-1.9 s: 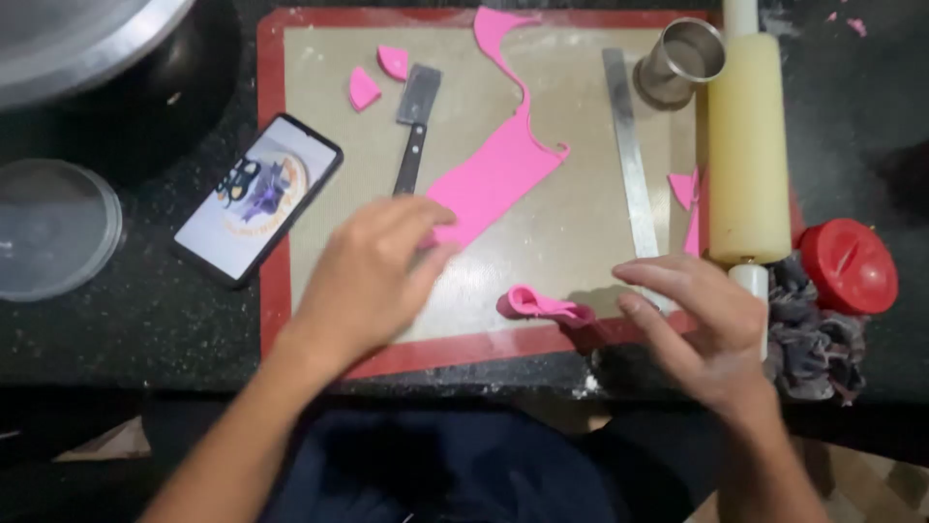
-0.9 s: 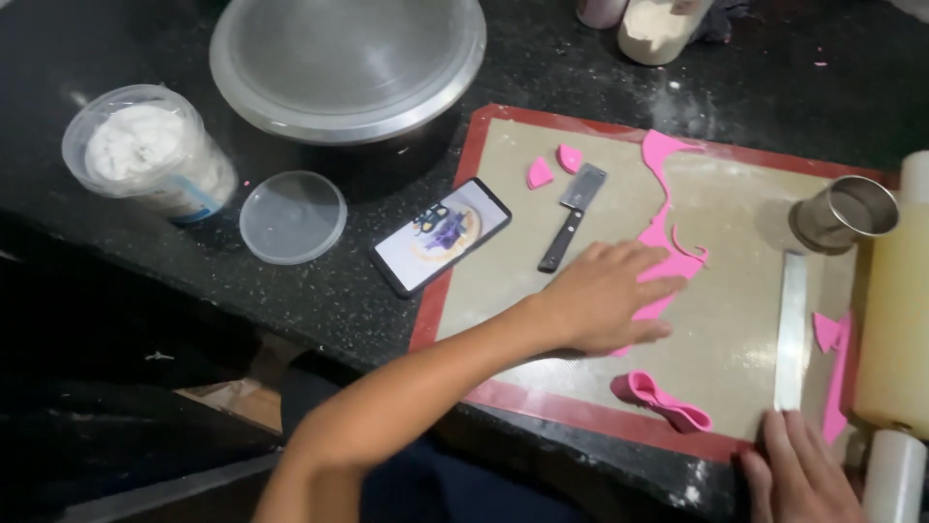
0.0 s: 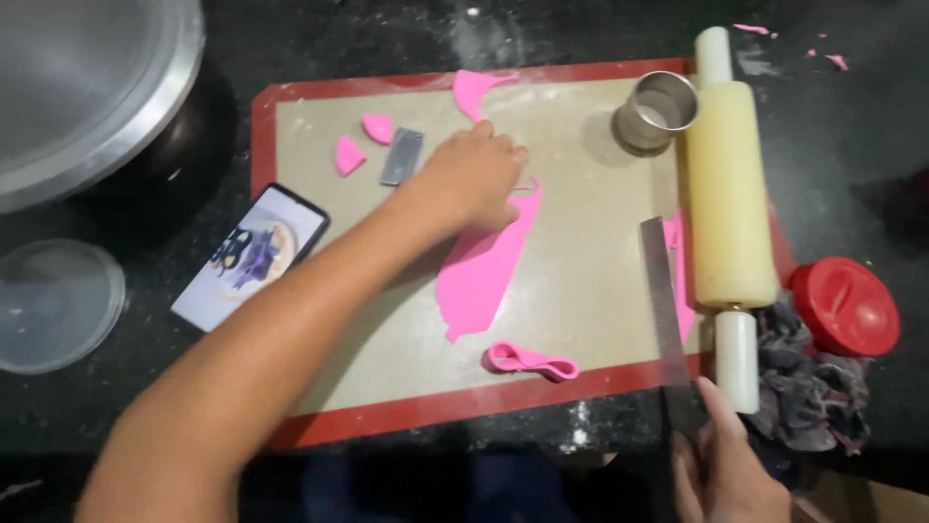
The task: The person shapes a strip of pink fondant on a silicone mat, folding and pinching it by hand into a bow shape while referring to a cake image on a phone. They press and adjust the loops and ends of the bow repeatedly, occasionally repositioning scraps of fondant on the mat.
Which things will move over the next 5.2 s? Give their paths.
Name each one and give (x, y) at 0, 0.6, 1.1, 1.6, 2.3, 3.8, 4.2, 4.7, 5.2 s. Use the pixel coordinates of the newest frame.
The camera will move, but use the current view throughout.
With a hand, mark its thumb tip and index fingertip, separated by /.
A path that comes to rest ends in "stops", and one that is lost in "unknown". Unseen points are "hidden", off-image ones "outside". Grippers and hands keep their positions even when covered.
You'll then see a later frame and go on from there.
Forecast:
pink fondant sheet: (486, 261) (497, 258) (555, 214) (579, 219) (590, 236) (590, 237) (582, 239) (573, 240) (573, 240)
metal ruler: (669, 334) (671, 323) (695, 260) (637, 228) (623, 243) (611, 249) (615, 256) (598, 237) (606, 264)
left hand: (506, 214)/(511, 168) (510, 223)/(512, 196) (578, 157)/(571, 145) (580, 238)/(586, 173) (595, 251)/(594, 179) (594, 242)/(589, 181) (612, 152)/(577, 163) (600, 141)/(577, 152) (598, 173)/(584, 180)
right hand: (681, 454)/(711, 394) (677, 433)/(696, 383) (689, 372)/(713, 318) (643, 325)/(658, 267) (627, 345)/(627, 278) (620, 351)/(617, 288) (622, 326)/(614, 276) unknown

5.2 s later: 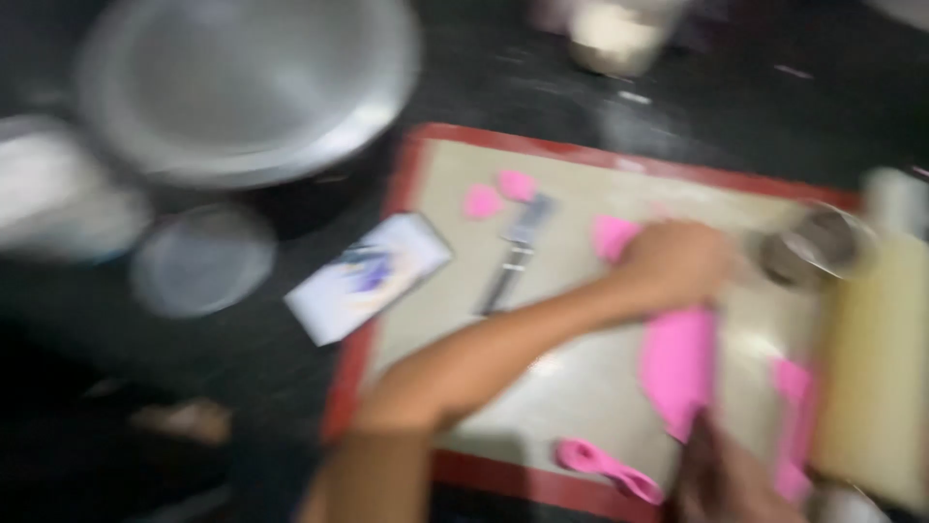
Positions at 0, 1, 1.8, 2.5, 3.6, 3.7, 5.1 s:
pink fondant sheet: (678, 349) (678, 349) (678, 349) (674, 373) (570, 314) (556, 309) (564, 304)
pink fondant bow: (608, 468) (608, 468) (608, 468) (608, 468) (608, 468) (608, 468) (687, 419)
metal ruler: (714, 378) (737, 376) (720, 383) (724, 392) (751, 374) stops
thin pink fondant strip: hidden (718, 351) (718, 351) hidden (698, 356) (690, 352) (675, 374)
left hand: (724, 274)/(705, 277) (738, 255)/(692, 266) (720, 258)/(697, 263) (720, 319)/(682, 303) (570, 340)/(580, 294) (590, 368)/(600, 309) (684, 435)/(683, 411)
right hand: (669, 483)/(673, 457) (701, 483)/(723, 408) (723, 460)/(724, 408) (715, 472)/(727, 420) (686, 323)/(710, 261) (686, 301)/(695, 240) (739, 415)/(747, 368)

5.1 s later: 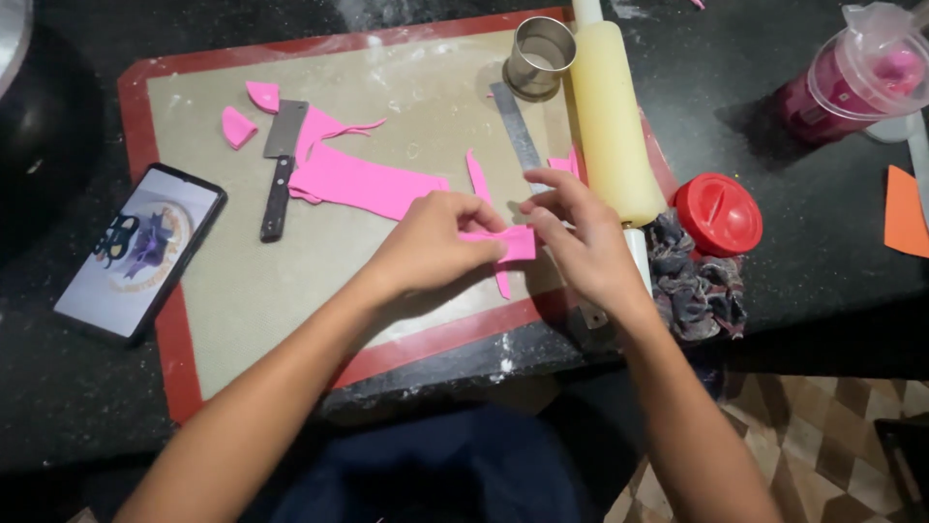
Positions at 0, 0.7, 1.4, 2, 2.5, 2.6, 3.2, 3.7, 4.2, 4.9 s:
pink fondant bow: (501, 243) (488, 247) (488, 243) (485, 239) (469, 250) (463, 257) (430, 284) (434, 287) (437, 291) (437, 296)
left hand: (498, 250)/(495, 237) (476, 266)/(487, 213) (475, 265)/(485, 225) (487, 267)/(484, 216) (457, 263)/(455, 228) (453, 269)/(450, 243) (414, 299)/(411, 276) (415, 302)/(411, 283) (420, 304)/(412, 292) (421, 309)/(413, 293)
right hand: (530, 219)/(524, 182) (505, 260)/(502, 229) (510, 301)/(501, 276) (513, 241)/(504, 209) (477, 260)/(482, 233) (476, 272)/(483, 254) (439, 294)/(436, 271) (444, 297)/(451, 267) (448, 306)/(452, 284) (442, 308)/(447, 289)

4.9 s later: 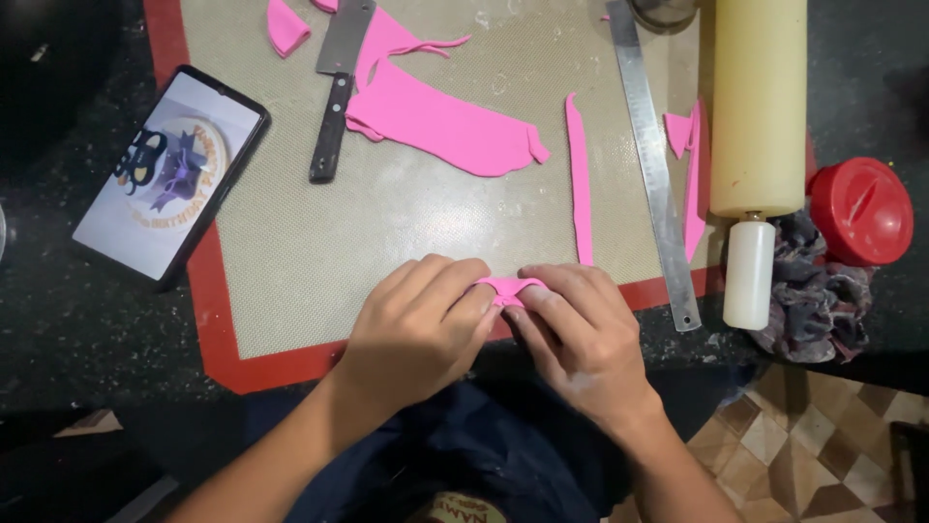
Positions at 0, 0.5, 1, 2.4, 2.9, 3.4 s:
left hand: (491, 310)/(485, 292) (493, 308)/(483, 290) (490, 304)/(482, 284) (482, 222)/(485, 207) unknown

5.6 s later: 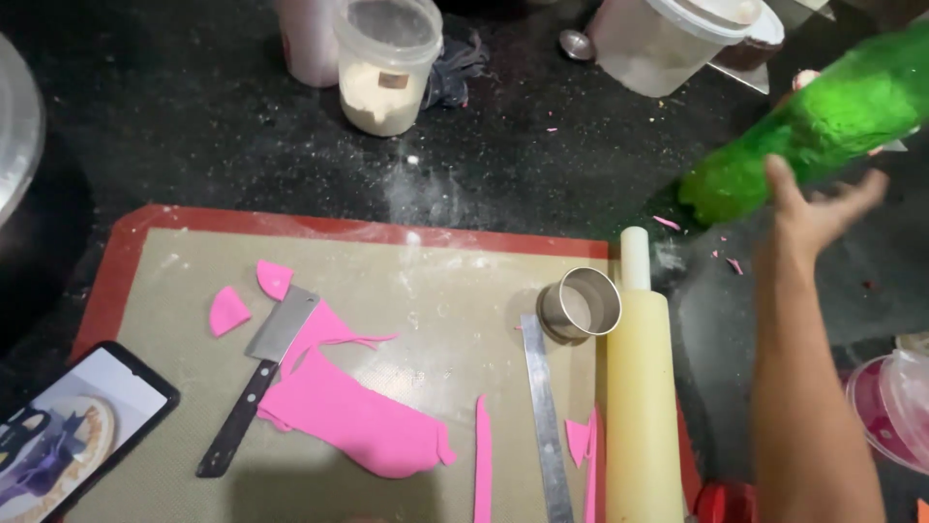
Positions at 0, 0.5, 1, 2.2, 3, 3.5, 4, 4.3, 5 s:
green plastic bottle: (813, 128) (757, 244) (757, 244) (757, 244) (757, 244) (757, 244) (757, 244) (757, 244) hidden
right hand: (767, 184)/(876, 164) (572, 175)/(578, 160) outside outside outside outside/(452, 491) (570, 183)/(583, 170) outside outside

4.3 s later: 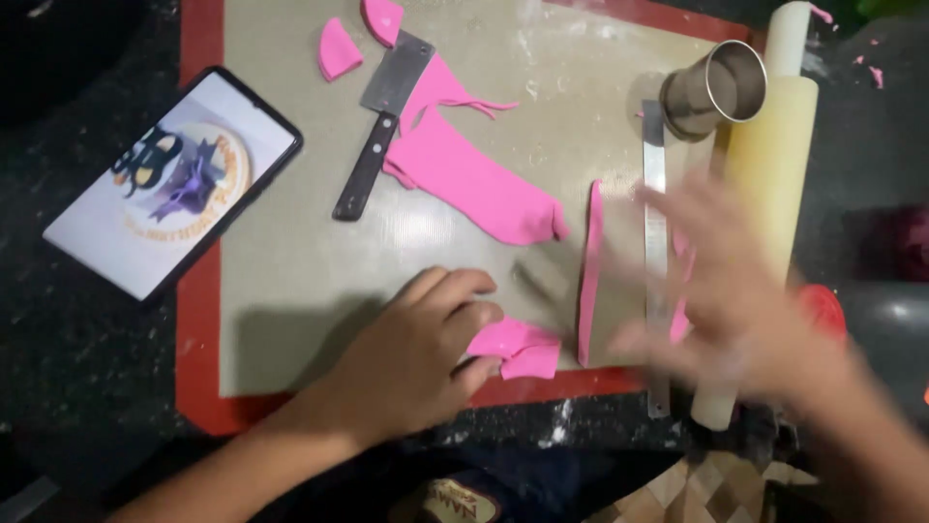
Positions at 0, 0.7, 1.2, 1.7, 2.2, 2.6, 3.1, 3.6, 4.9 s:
pink fondant bow: (514, 347) (523, 367) (521, 363) (517, 369) (512, 415) (528, 403) (535, 410) (535, 404) (532, 412)
left hand: (492, 366)/(497, 318) (509, 377)/(505, 349) (512, 370)/(509, 352) (509, 377)/(506, 357) (504, 428)/(509, 411) (503, 419)/(516, 402) (517, 426)/(517, 409) (523, 419)/(519, 405) (517, 434)/(517, 418)
right hand: (614, 343)/(597, 258) (535, 408)/(543, 385) (532, 372)/(545, 357) (524, 387)/(532, 352) (522, 425)/(533, 385) (534, 417)/(550, 395) (538, 423)/(574, 399) (540, 427)/(555, 409) (535, 429)/(554, 416)

